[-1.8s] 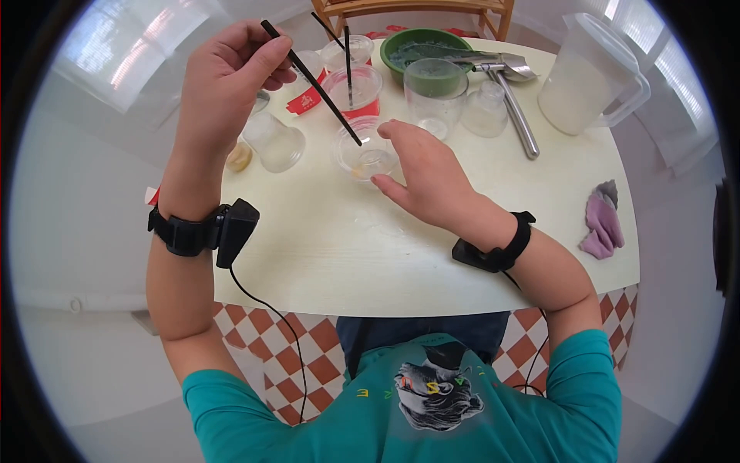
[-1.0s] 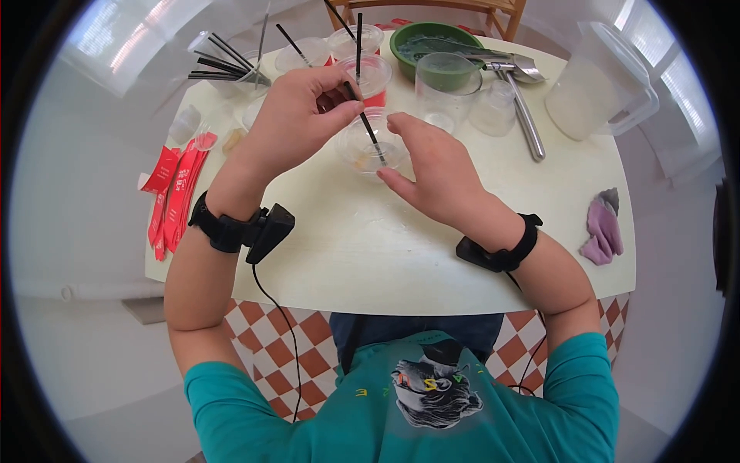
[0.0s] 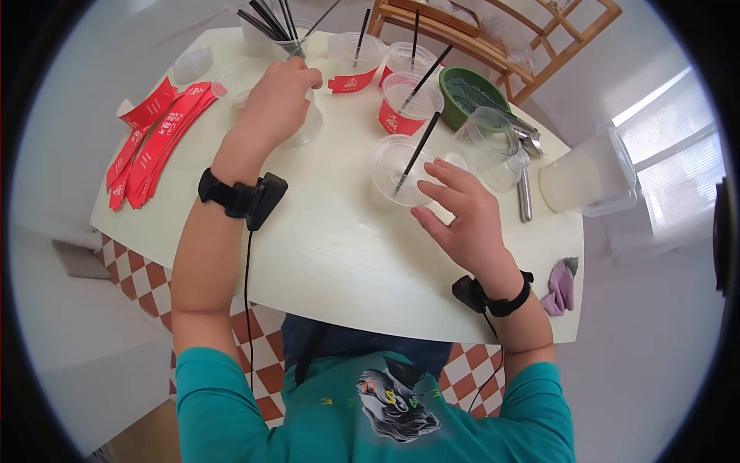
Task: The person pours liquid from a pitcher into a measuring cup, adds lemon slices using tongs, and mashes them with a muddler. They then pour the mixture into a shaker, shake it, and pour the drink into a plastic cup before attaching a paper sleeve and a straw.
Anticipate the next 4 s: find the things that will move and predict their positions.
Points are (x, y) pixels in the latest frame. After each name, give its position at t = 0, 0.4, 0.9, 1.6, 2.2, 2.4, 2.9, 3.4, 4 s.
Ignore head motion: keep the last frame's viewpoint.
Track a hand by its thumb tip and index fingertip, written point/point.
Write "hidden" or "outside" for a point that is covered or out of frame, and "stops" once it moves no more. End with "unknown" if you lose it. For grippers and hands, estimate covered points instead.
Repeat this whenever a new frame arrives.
red paper cup sleeve: (168, 133) (168, 133) (173, 121) (171, 123) (169, 78) (222, 34) (517, 150) (478, 133) (480, 174)
left hand: (299, 99)/(311, 84) (289, 99)/(294, 69) (175, 136)/(159, 117) (172, 144)/(156, 120) (164, 112)/(133, 80) (199, 100)/(146, 47) (438, 161)/(512, 103) outside (511, 154)/(495, 154)
right hand: (418, 213)/(423, 188) (393, 208)/(403, 181) (387, 201)/(395, 174) (391, 203)/(396, 174) (396, 200)/(402, 167) (399, 211)/(411, 169) (637, 197)/(622, 167) (635, 198)/(632, 183) (545, 198)/(553, 186)

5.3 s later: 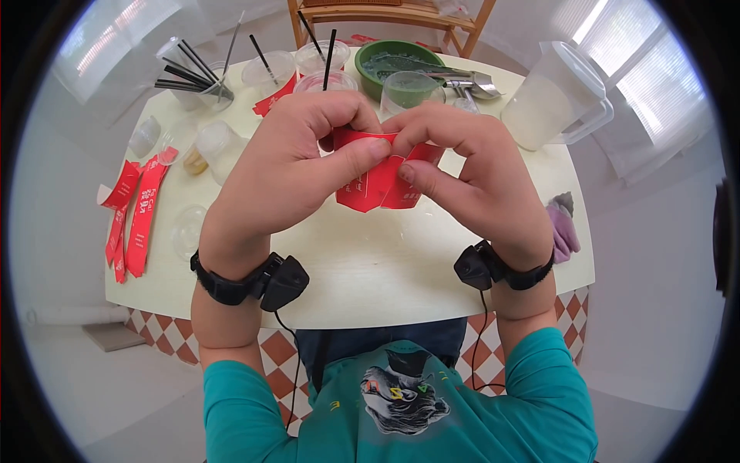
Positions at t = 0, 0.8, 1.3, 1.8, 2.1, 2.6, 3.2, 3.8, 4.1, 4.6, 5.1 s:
black straw: (299, 158) (299, 158) (299, 158) (299, 158) (299, 158) (299, 158) (439, 35) (377, 63) (358, 71) (321, 91) (316, 107)
clear lidded plastic cup with lemon: (305, 177) (305, 177) (305, 177) (305, 177) (305, 177) (303, 176) (391, 81) (344, 112) (337, 119) (317, 134) (320, 141)
red paper cup sleeve: (379, 176) (391, 161) (388, 168) (372, 148) (164, 101) (252, 119) (275, 128) (327, 171) (308, 162) (315, 176) (308, 172)
left hand: (383, 146)/(369, 153) (378, 136)/(371, 139) (380, 140)/(378, 135) (394, 185)/(366, 45) (176, 110)/(124, 56) (242, 137)/(217, 89) (270, 149)/(243, 87) (327, 185)/(312, 102) (338, 185)/(295, 90) (352, 177)/(277, 96) (341, 179)/(285, 96)
right hand: (405, 172)/(407, 156) (397, 157)/(404, 109) (399, 147)/(390, 107) (401, 170)/(414, 99) (341, 177)/(356, 91) (310, 208)/(306, 142) (388, 119)/(420, 47) (349, 158)/(366, 74) (333, 163)/(355, 87) (314, 184)/(336, 106) (315, 175)/(337, 119)

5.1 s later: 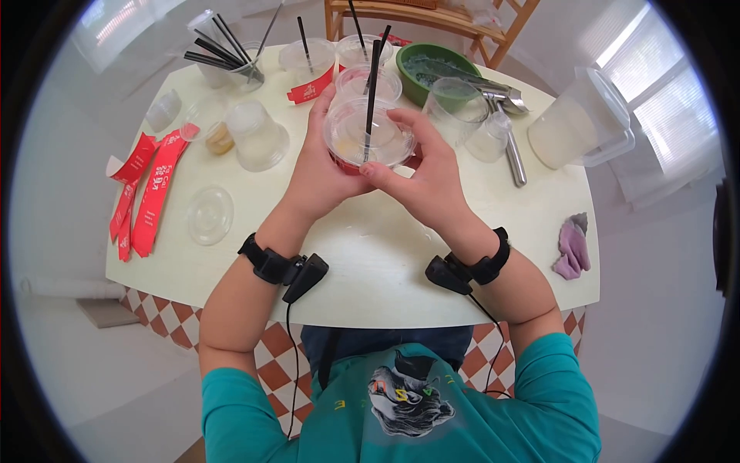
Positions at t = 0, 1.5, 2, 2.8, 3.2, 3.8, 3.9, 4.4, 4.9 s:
black straw: (371, 101) (293, 71) stops
clear lidded plastic cup with lemon: (368, 135) (298, 98) stops
red paper cup sleeve: (350, 166) (309, 123) stops
clear plastic cup: (370, 84) (370, 84) (370, 84) (362, 92) (362, 96) (376, 186) stops
black straw: (383, 44) (383, 44) (383, 44) (372, 64) (377, 65) (384, 146) stops
clear plastic cup lid: (369, 82) (369, 82) (369, 82) (363, 85) (362, 85) (378, 181) stops
red paper cup sleeve: (367, 116) (367, 116) (367, 116) (362, 114) (363, 118) (367, 208) (373, 211) hidden hidden
left hand: (390, 177)/(336, 84) (311, 129)/(303, 115) (334, 149)/(321, 134) (323, 130)/(321, 123) (321, 125)/(319, 118) (366, 216)/(375, 163) stops
right hand: (365, 170)/(388, 116) (348, 151)/(352, 104) (467, 136)/(461, 119) (359, 123)/(388, 61) (348, 113)/(385, 75) (379, 215)/(376, 140) (380, 213)/(379, 139) (381, 176)/(382, 151) (387, 163)/(387, 153)

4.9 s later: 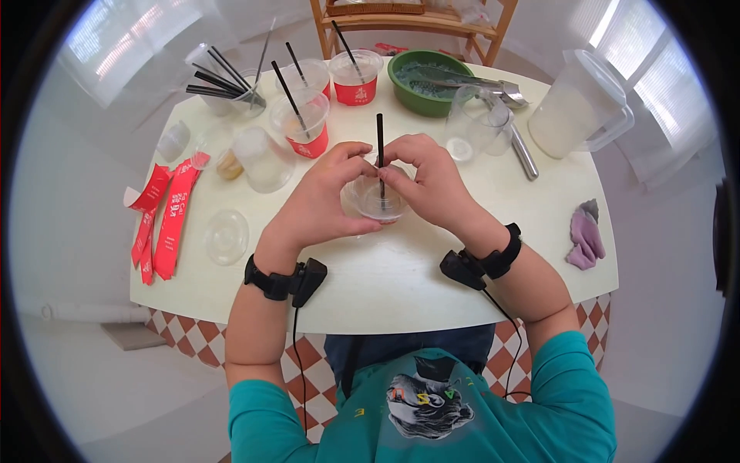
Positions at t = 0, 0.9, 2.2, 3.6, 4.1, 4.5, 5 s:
black straw: (380, 160) (384, 188) (226, 76) hidden hidden hidden hidden
clear plastic cup lid: (377, 191) (376, 181) (377, 184) (377, 176) (368, 179) (239, 192) (220, 243)
red paper cup sleeve: hidden hidden hidden (388, 218) (378, 214) stops
left hand: (374, 227)/(377, 176) (360, 186)/(349, 154) (216, 64)/(205, 69) (374, 217)/(369, 204) (349, 183)/(346, 181) (233, 201)/(228, 206) (202, 242)/(198, 247)
right hand: (384, 174)/(385, 164) (386, 190)/(387, 175) (383, 226)/(368, 169) (378, 218)/(382, 115) (379, 211)/(393, 106) (384, 213)/(388, 117) (383, 215)/(379, 142)

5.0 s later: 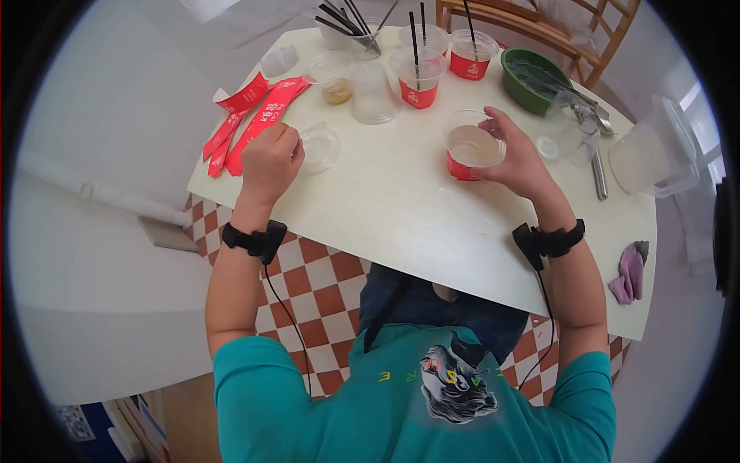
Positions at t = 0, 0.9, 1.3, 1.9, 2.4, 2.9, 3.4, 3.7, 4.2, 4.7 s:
clear plastic cup: (473, 145) (469, 146) (469, 145) (467, 140) (481, 126) (499, 116) stops
red paper cup sleeve: (462, 170) (462, 169) (464, 169) (468, 166) (465, 163) (449, 133) (453, 135) (459, 149) (462, 139) (431, 142)
left hand: (296, 142)/(291, 143) (293, 141)/(284, 146) (363, 137)/(350, 118) (466, 170)/(454, 99) (469, 175)/(468, 118) (441, 146)/(428, 130) (445, 141)/(433, 136) (453, 151)/(439, 145) (442, 137)/(438, 141) (308, 111)/(316, 107)
right hand: (472, 172)/(485, 110) (469, 171)/(483, 110) (469, 170)/(484, 110) (470, 165)/(488, 106) (481, 150)/(505, 89) (492, 132)/(528, 96) (499, 141)/(526, 92) (473, 157)/(477, 127) (486, 152)/(496, 147) (543, 113)/(524, 106)

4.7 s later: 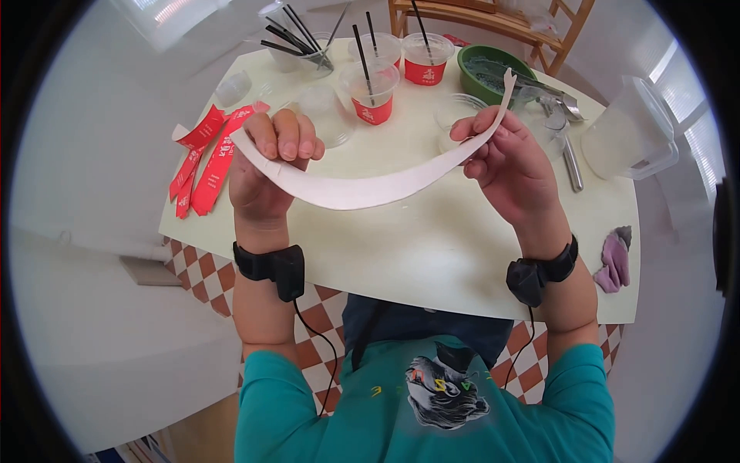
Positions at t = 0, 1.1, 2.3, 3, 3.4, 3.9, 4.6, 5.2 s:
black straw: (364, 64) (364, 64) (364, 65) (417, 124) (456, 154) (348, 46) (304, 29) hidden
clear lidded plastic cup with lemon: (371, 93) (371, 93) (375, 89) (424, 150) (447, 192) (442, 181) (442, 181) (455, 185)
red paper cup sleeve: (372, 112) (372, 112) (376, 110) (422, 180) hidden hidden (444, 217) (450, 218)
red paper cup sleeve: (370, 191) (229, 144) (251, 143) stops
left hand: (245, 165)/(255, 156) (214, 172)/(210, 175) (362, 52)/(355, 53) (422, 117)/(421, 117) (459, 164)/(457, 162) (337, 28)/(341, 25) (296, 8)/(283, 9) (443, 214)/(456, 180)
right hand: (503, 125)/(481, 120) (510, 132)/(497, 129) (481, 140)/(488, 140) (455, 158)/(461, 138) (447, 181)/(457, 163) (448, 185)/(452, 162) (449, 185)/(454, 165) (472, 174)/(477, 133)

